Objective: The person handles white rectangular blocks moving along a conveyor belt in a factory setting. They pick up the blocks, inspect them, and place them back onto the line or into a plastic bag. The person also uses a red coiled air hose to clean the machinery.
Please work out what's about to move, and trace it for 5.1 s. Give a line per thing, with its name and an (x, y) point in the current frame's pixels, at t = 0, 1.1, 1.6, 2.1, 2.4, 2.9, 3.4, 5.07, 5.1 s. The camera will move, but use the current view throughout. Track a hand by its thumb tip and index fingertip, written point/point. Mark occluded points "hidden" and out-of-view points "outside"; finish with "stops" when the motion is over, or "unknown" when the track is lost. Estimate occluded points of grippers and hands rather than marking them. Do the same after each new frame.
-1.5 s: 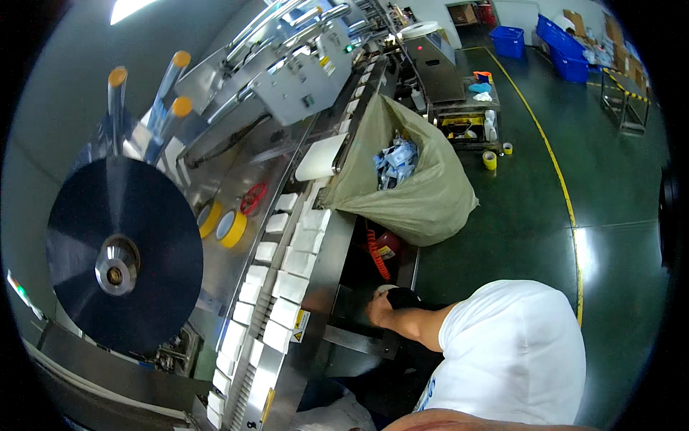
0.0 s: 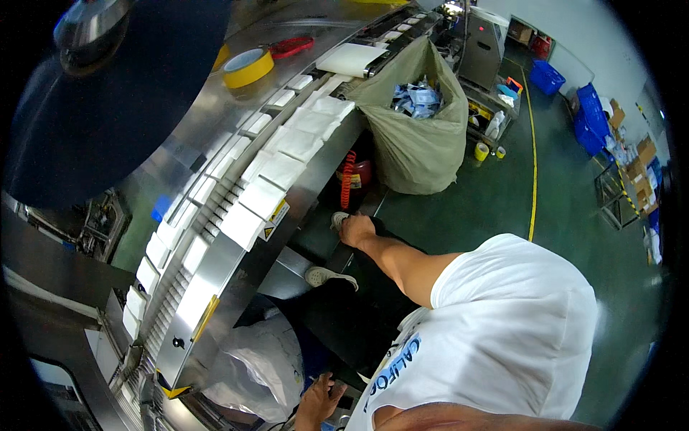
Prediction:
left hand: (342, 387)/(330, 377) (353, 384)/(336, 374) (356, 380)/(340, 376) (355, 382)/(339, 377) (348, 389)/(333, 380) stops

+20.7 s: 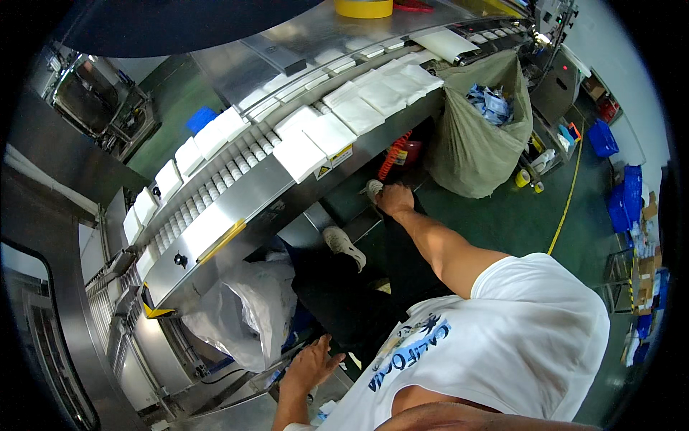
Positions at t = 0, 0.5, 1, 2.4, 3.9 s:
left hand: (343, 356)/(326, 339) (344, 356)/(327, 337) (345, 356)/(328, 337) (346, 354)/(329, 337) (341, 323)/(318, 304)
right hand: (378, 193)/(387, 194) (379, 193)/(389, 193) (380, 194)/(390, 193) (380, 191)/(388, 193) (315, 147)/(292, 138)

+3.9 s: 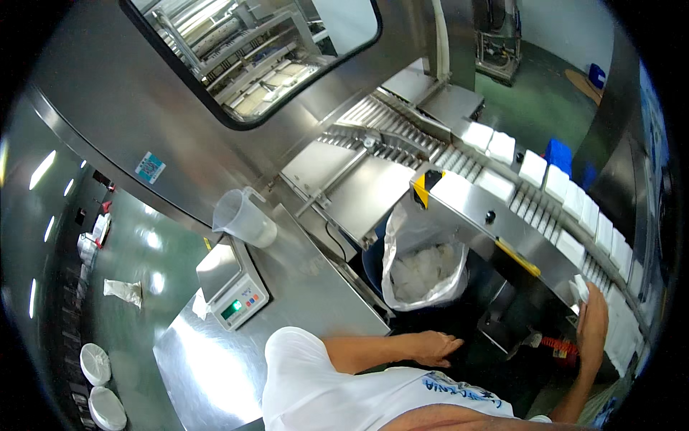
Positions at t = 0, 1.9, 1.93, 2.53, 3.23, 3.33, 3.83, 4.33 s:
white rectangular block of folded wipes: (580, 289) (481, 307) (480, 307) (480, 304) (475, 305) (475, 303) (546, 243) (495, 289)
left hand: (447, 366)/(458, 341) (476, 308)/(474, 297) (475, 308)/(472, 297) (473, 310)/(470, 296) (470, 305)/(467, 292) (471, 304)/(467, 290) (474, 297)/(474, 278) (480, 303)/(479, 275)
right hand: (586, 307)/(590, 285) (492, 316)/(497, 302) (490, 316)/(496, 301) (494, 312)/(495, 297) (524, 301)/(538, 274) (496, 314)/(510, 282) (550, 254)/(553, 250) (507, 299)/(509, 286)

